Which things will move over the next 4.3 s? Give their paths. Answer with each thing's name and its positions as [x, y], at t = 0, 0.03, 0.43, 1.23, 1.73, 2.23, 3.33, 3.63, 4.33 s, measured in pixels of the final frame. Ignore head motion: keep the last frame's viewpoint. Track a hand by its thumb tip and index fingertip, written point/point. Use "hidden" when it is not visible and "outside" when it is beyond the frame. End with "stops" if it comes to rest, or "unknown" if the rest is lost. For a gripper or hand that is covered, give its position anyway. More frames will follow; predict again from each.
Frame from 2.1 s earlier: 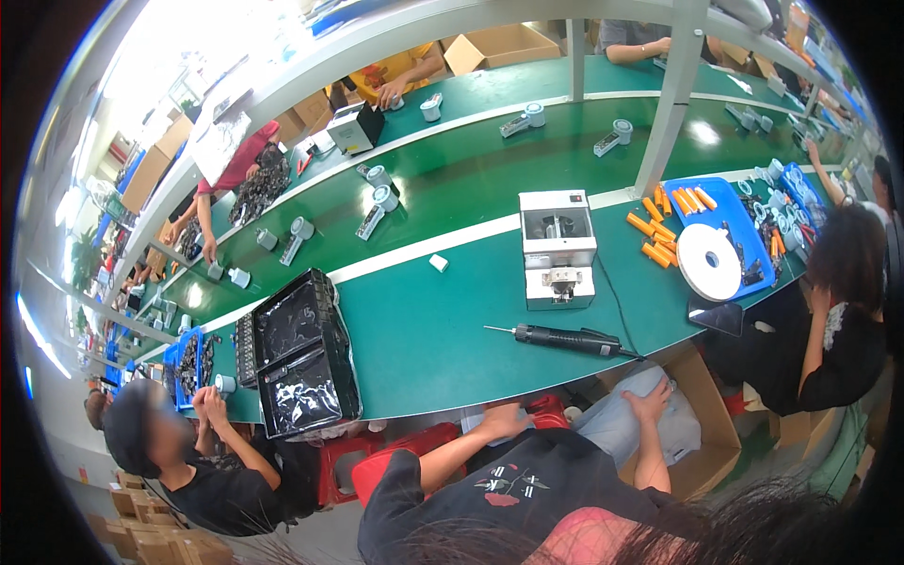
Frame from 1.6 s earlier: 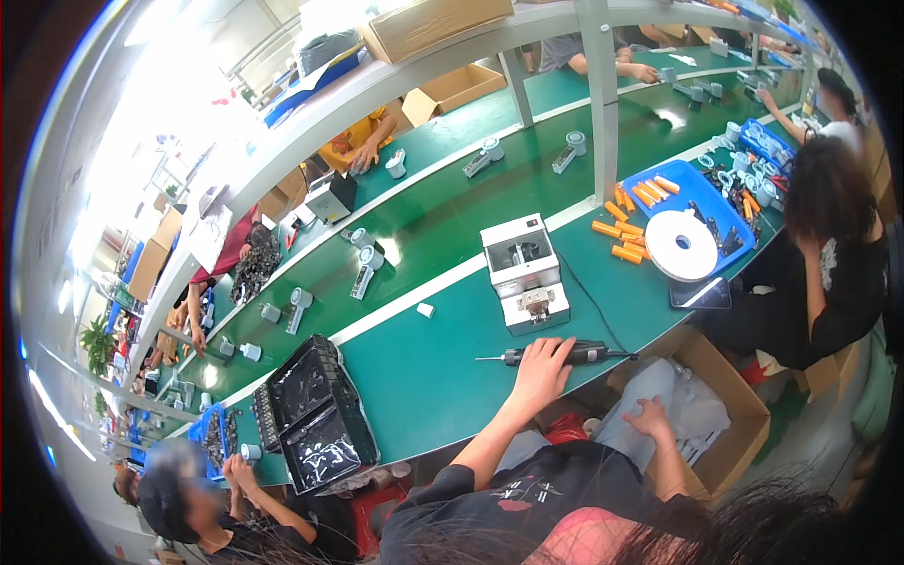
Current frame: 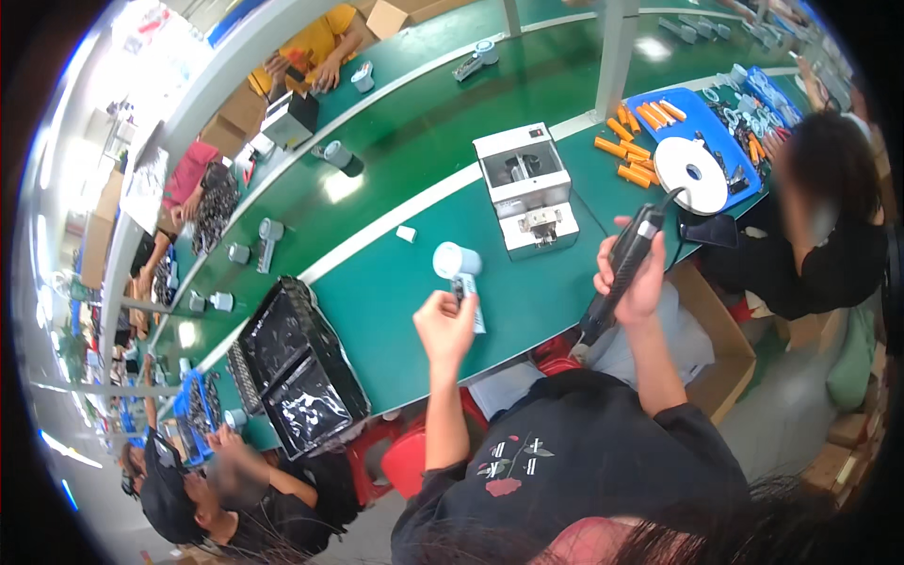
black corded electric screwdriver: [621, 271] [627, 268] [574, 156] [573, 232] [567, 233] [566, 241] [604, 169] [588, 166] [575, 166]
light blue handheld fan body: [462, 280] [472, 286] [522, 294] [524, 296] [523, 296] [523, 297] [508, 288] [507, 284] [499, 283]
left hand: [468, 292]/[457, 303] [483, 302]/[471, 314] [549, 312]/[521, 311] [557, 336]/[538, 310] unknown
right hand: [665, 232]/[620, 218] [676, 226]/[625, 208] [582, 172]/[561, 117] [552, 254]/[531, 202] [545, 258]/[528, 203] [539, 273]/[517, 215] [612, 167]/[561, 148] [584, 159]/[550, 157] [556, 162]/[536, 152]

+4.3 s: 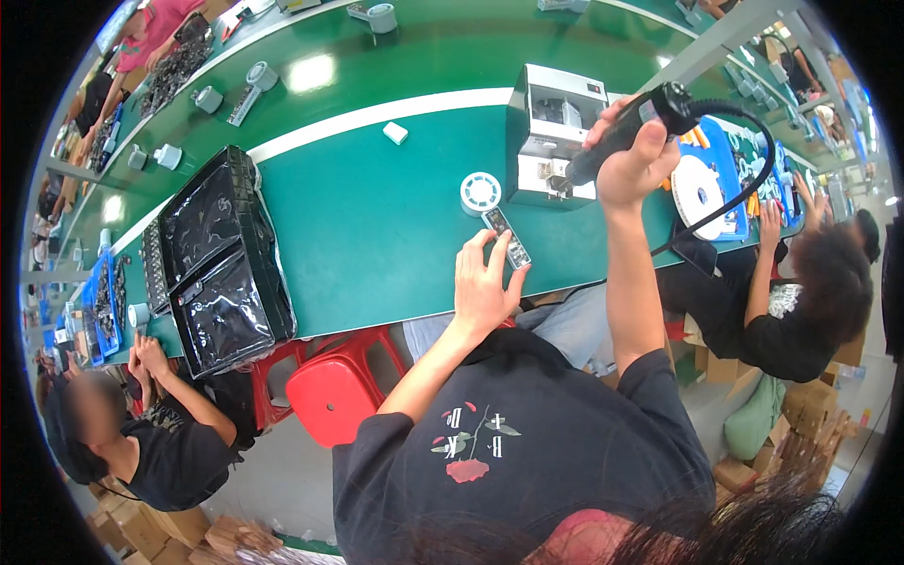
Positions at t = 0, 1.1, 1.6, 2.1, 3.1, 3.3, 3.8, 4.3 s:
black corded electric screwdriver: [627, 136] [615, 177] [584, 219] [576, 224] [611, 226] [617, 234] [611, 234] [595, 245]
left hand: [521, 267]/[507, 234] [510, 257]/[495, 223] [510, 259]/[495, 223] [509, 258]/[496, 222] [520, 265]/[512, 246] [519, 268]/[513, 253] [517, 267]/[512, 258] [513, 268]/[506, 264]
right hand: [663, 126]/[618, 104] [659, 175]/[607, 140] [621, 242]/[575, 179] [596, 256]/[560, 193] [668, 238]/[613, 187] [679, 249]/[618, 193] [669, 249]/[610, 194] [637, 267]/[589, 206]

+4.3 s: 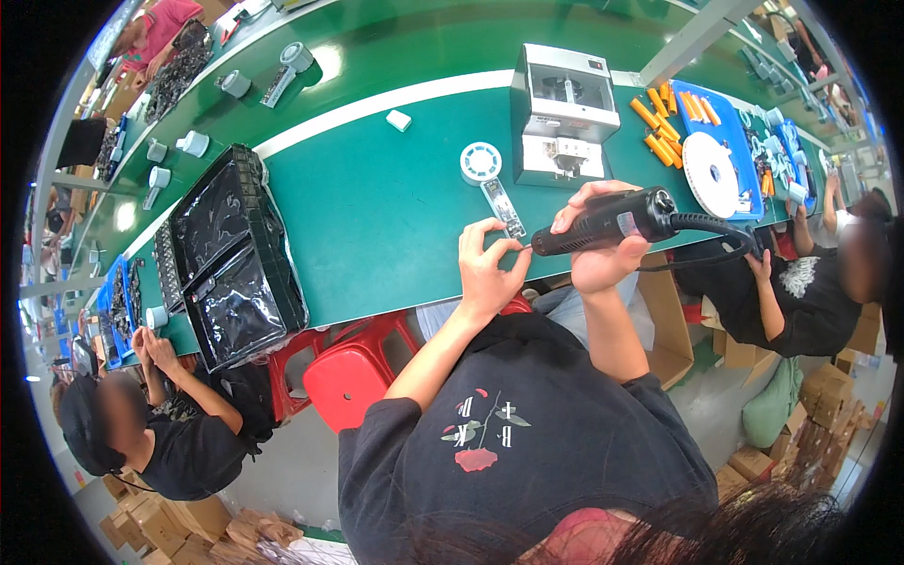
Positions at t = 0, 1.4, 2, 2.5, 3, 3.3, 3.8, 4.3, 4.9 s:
black corded electric screwdriver: [602, 223] [571, 208] [561, 215] [563, 221] [560, 228] [648, 147] [607, 127] [520, 120] [514, 122]
left hand: [524, 251]/[516, 248] [518, 242]/[509, 228] [517, 243]/[508, 230] [515, 244]/[511, 225] [518, 242]/[520, 219] [526, 240]/[519, 218] stops
right hand: [645, 244]/[595, 184] [595, 236]/[558, 171] [578, 253]/[538, 181] [604, 260]/[535, 186] [599, 273]/[531, 195] [723, 172]/[631, 105] [660, 123]/[588, 96] [548, 115]/[500, 93] [534, 122]/[496, 101]

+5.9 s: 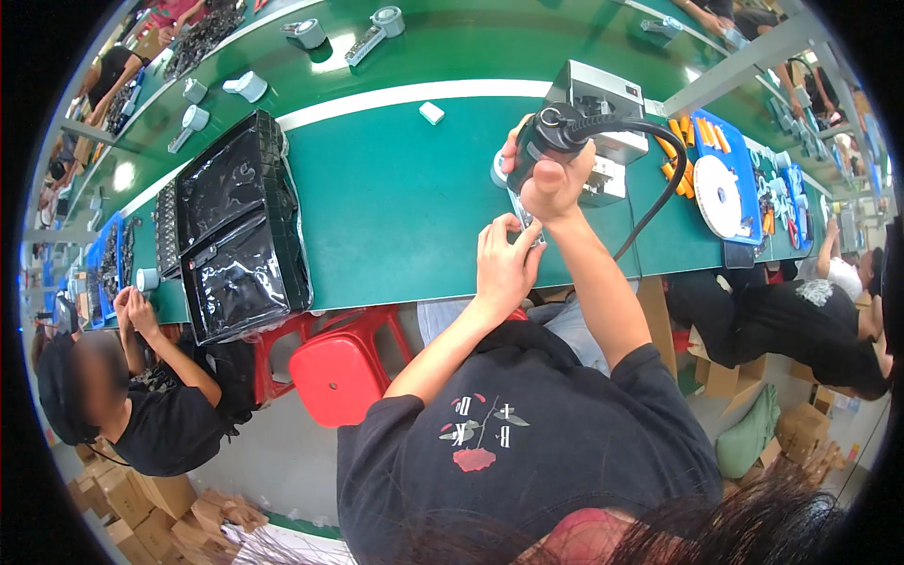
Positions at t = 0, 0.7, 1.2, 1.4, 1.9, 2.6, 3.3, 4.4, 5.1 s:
black corded electric screwdriver: [544, 147] [609, 259] [611, 259] [612, 263] [612, 264] [612, 260] [691, 208] [605, 168] [592, 180]
light blue handheld fan body: [516, 198] [535, 196] outside outside [539, 11] stops
light blue handheld fan body: [376, 34] [376, 34] [376, 34] [376, 34] [395, 29] [487, 214] [502, 232] [515, 231] [516, 231]
left hand: [539, 247]/[538, 222] [536, 219]/[523, 187] [462, 39]/[475, 33] [469, 16]/[470, 18] [415, 24]/outside [512, 227]/[491, 190] [521, 287]/[520, 252] [536, 282]/[530, 246] [536, 284]/[530, 247]
right hand: [547, 170]/[516, 133] [617, 217]/[597, 232] [621, 226]/[599, 236] [619, 231]/[603, 242] [617, 235]/[603, 245] [621, 230]/[601, 239] [732, 204]/[679, 177] [643, 190]/[581, 139] [609, 212]/[565, 156]

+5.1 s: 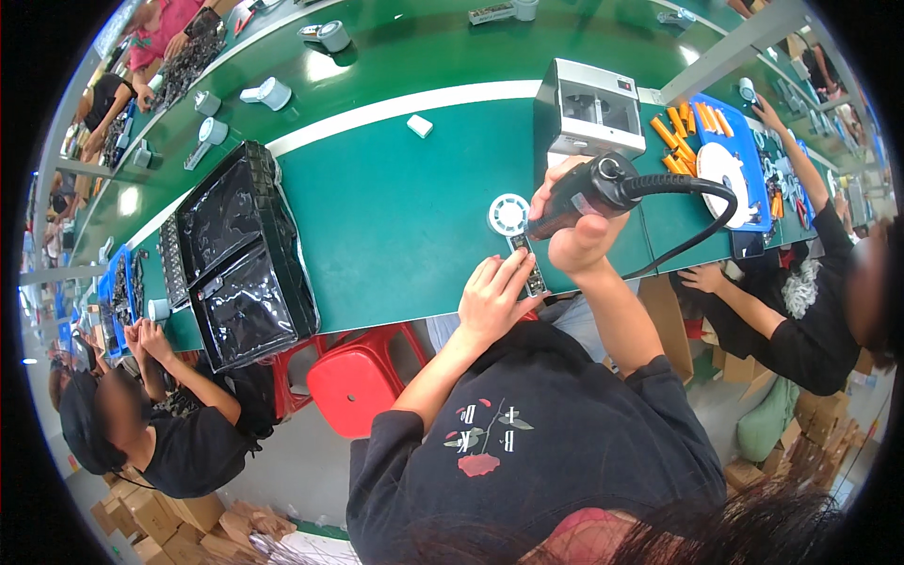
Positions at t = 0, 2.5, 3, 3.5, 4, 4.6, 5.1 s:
black corded electric screwdriver: [582, 196] [636, 262] [701, 174] [656, 227] [640, 278] [629, 283] [621, 291]
left hand: [539, 293]/[530, 257] [542, 279]/[536, 247] stops
right hand: [599, 235]/[555, 169] [674, 303]/[621, 230] [759, 194]/[691, 133] [707, 249]/[641, 188] [691, 320]/[635, 235] [667, 330]/[619, 240] [650, 348]/[603, 256]

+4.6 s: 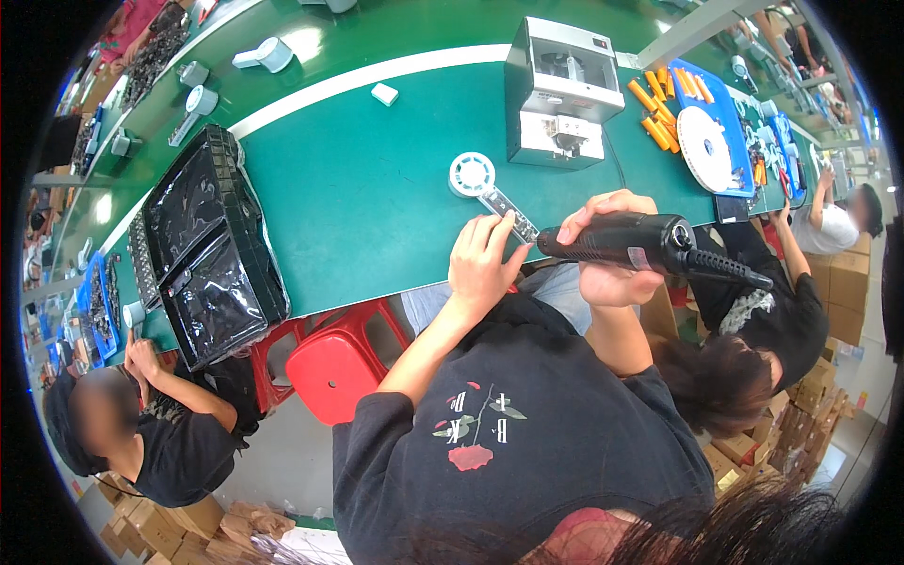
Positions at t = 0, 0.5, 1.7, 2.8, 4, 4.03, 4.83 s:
black corded electric screwdriver: [616, 242] [608, 250] [589, 144] [541, 154] [609, 221] [608, 221] [613, 226]
light blue handheld fan body: [490, 196] [490, 198] [492, 195] [491, 197] [424, 64] [420, 47] outside
left hand: [518, 247]/[512, 216] [521, 248]/[512, 217] [526, 243]/[513, 208] [525, 246]/[511, 207] [432, 106]/[429, 81] [425, 87]/[427, 63] [315, 12]/outside
right hand: [662, 290]/[602, 197] [643, 311]/[585, 214] [652, 161]/[560, 110] [564, 191]/[517, 131] [631, 185]/[601, 198] [630, 186]/[601, 199] [630, 196]/[604, 205]

